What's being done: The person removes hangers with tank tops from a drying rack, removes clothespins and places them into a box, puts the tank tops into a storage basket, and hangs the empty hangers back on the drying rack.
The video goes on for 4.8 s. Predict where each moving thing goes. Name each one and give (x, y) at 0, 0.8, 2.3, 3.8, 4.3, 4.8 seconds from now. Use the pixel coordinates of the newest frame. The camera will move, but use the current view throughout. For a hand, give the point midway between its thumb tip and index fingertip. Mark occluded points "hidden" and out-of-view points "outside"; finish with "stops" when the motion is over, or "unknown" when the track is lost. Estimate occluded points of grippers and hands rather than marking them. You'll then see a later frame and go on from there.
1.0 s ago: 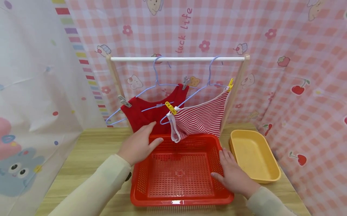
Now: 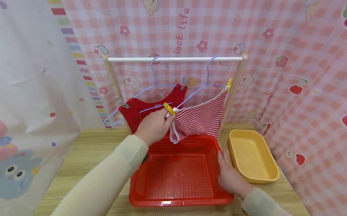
blue wire hanger: (207, 85) (207, 85) (205, 86) (188, 85) (184, 86) (182, 80)
red and white striped tank top: (199, 120) (199, 120) (196, 121) (188, 120) (186, 121) (183, 121)
red plastic basket: (179, 172) (181, 172) (183, 177) (182, 170) (183, 170) (187, 170)
yellow clothespin: (229, 83) (230, 83) (229, 87) (222, 82) (225, 83) (233, 76)
yellow clothespin: (170, 109) (169, 108) (166, 107) (142, 113) (135, 117) (123, 116)
left hand: (172, 118) (171, 118) (167, 116) (149, 121) (144, 124) (135, 123)
right hand: (216, 159) (218, 159) (222, 164) (219, 158) (219, 157) (223, 157)

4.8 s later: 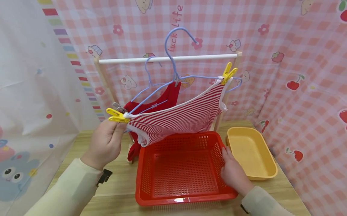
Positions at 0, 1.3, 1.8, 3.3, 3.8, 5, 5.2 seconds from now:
blue wire hanger: (177, 79) (178, 120) (179, 128) (184, 144) stops
red and white striped tank top: (179, 120) (183, 144) (184, 146) (184, 150) stops
yellow clothespin: (228, 73) (222, 119) (219, 128) (219, 141) (219, 141) (221, 144) (221, 144)
yellow clothespin: (118, 116) (131, 145) (134, 153) (142, 166) stops
left hand: (130, 123) (138, 150) (140, 156) (148, 168) stops
right hand: (220, 155) (220, 156) (221, 155) (222, 156) (222, 155) (206, 124) (201, 126)

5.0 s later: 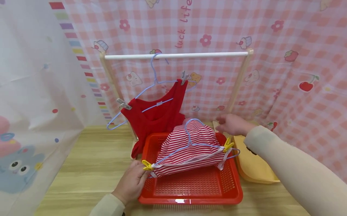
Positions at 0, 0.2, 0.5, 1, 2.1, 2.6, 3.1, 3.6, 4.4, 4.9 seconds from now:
right hand: (212, 124) (207, 126) (201, 129) (200, 132) (202, 131) (201, 134) (200, 136) (203, 134) (203, 139) (203, 141)

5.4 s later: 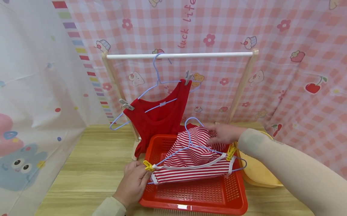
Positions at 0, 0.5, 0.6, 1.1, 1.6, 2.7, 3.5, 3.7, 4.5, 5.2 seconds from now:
right hand: (200, 133) (201, 137) (201, 136) (200, 139) (201, 145) (196, 137) (194, 135) (194, 135) (197, 136) (201, 151)

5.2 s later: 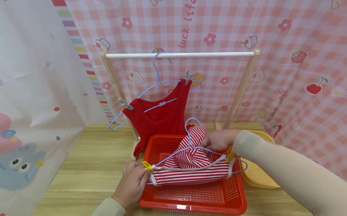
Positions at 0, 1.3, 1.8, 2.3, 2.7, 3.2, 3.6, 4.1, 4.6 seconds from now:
right hand: (200, 151) (198, 135) (201, 141) (202, 149) (203, 152) (204, 141) (207, 135) (214, 130) (221, 133)

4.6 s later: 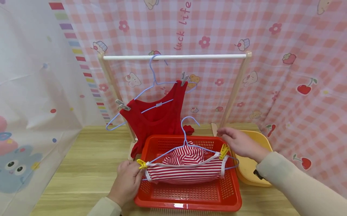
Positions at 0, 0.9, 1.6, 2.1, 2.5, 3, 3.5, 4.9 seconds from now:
yellow clothespin: (224, 152) (218, 148) stops
right hand: (216, 133) (217, 146) (212, 151) (213, 148) (213, 148) stops

